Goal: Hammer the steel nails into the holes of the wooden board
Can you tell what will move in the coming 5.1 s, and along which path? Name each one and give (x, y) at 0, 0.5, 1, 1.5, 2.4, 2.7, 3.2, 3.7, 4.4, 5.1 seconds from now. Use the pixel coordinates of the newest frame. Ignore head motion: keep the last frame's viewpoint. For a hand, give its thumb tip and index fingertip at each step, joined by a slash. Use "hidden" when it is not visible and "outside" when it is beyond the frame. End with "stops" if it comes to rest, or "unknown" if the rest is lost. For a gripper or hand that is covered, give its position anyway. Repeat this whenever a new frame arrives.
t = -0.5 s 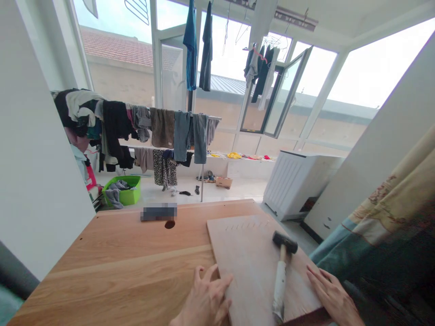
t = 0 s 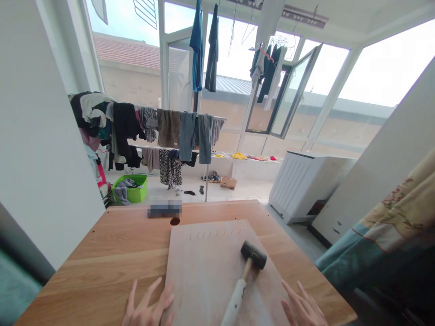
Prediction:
pale wooden board: (221, 278) (197, 276) (193, 270) (186, 251) stops
left hand: (170, 312)/(179, 289) (140, 310)/(150, 286) (144, 278)/(149, 261) (174, 220)/(175, 213) (167, 229)/(173, 226) (168, 229)/(172, 225) (172, 227)/(177, 223) (175, 227)/(178, 223) (179, 226)/(181, 223) (183, 224)/(184, 221)
right hand: (289, 312)/(278, 295) (253, 302)/(249, 282) (252, 270)/(246, 253) (216, 207)/(212, 197) (218, 226)/(212, 210) (220, 224)/(211, 210) (212, 224)/(203, 211) (211, 223)/(202, 210) (205, 224)/(195, 213) (202, 221)/(193, 211)

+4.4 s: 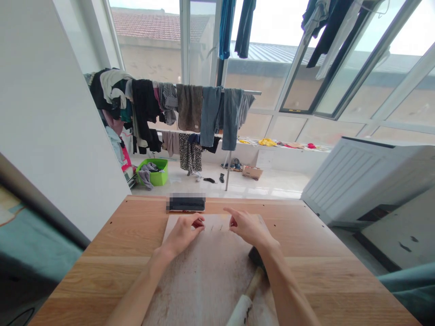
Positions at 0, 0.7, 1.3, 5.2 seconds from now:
left hand: (203, 228)/(205, 224) (208, 226)/(209, 222) (210, 229)/(215, 226) (158, 300)/(163, 295)
right hand: (235, 228)/(222, 212) (232, 226)/(220, 210) (225, 228)/(212, 214) unknown

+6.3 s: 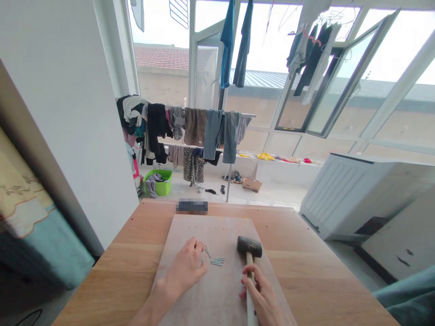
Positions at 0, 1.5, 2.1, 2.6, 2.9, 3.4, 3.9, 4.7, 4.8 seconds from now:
black-headed mallet with white grip: (250, 265) (251, 261) (254, 234) (253, 236) (253, 236) (254, 236) (257, 232) (252, 234) (252, 234)
steel nail: (206, 251) (213, 253) (236, 227) (239, 230) (241, 231) (240, 230) stops
left hand: (201, 263)/(204, 256) (214, 254)/(218, 256) (234, 229)/(239, 230) (236, 233)/(242, 233) (239, 231)/(244, 232) (241, 231)/(243, 230) (239, 231)/(242, 226) stops
right hand: (244, 276)/(242, 277) (247, 270)/(256, 255) (254, 242)/(251, 227) (249, 235)/(247, 234) (248, 235)/(247, 233) (249, 234)/(249, 235) (255, 230)/(253, 232) (249, 231)/(247, 230) (249, 231)/(247, 230)

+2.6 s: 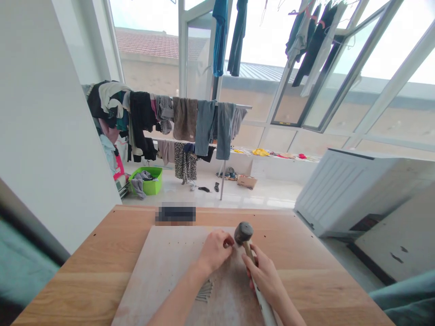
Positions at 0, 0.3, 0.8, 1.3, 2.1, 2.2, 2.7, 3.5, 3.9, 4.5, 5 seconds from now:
left hand: (229, 248)/(236, 247) (233, 246)/(239, 246) (235, 245)/(237, 244) (233, 245)/(236, 239) (231, 245)/(235, 237) (232, 245)/(235, 237) (232, 246)/(237, 237) (232, 246)/(237, 238) (231, 246)/(237, 237) (235, 247)/(235, 236) (212, 274)/(214, 270)
right hand: (244, 252)/(242, 248) (244, 252)/(242, 248) (245, 252)/(244, 251) (252, 249)/(250, 249) (245, 253)/(242, 246) (245, 252)/(242, 246) (245, 254)/(242, 247) (245, 254)/(241, 247) (245, 255)/(241, 247) (249, 250)/(246, 245) (245, 252)/(244, 247)

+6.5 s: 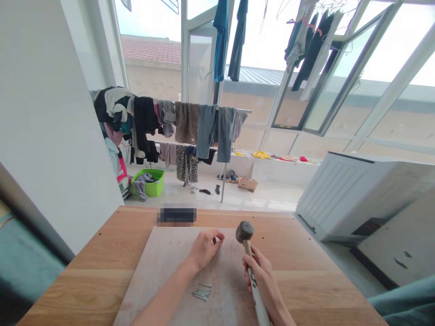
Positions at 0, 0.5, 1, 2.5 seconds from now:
black-headed mallet with white grip: (249, 253) (241, 255) (236, 255) (246, 252)
right hand: (242, 253)/(244, 258) (237, 257)/(232, 251) (233, 259)/(228, 255) (241, 254)/(238, 251)

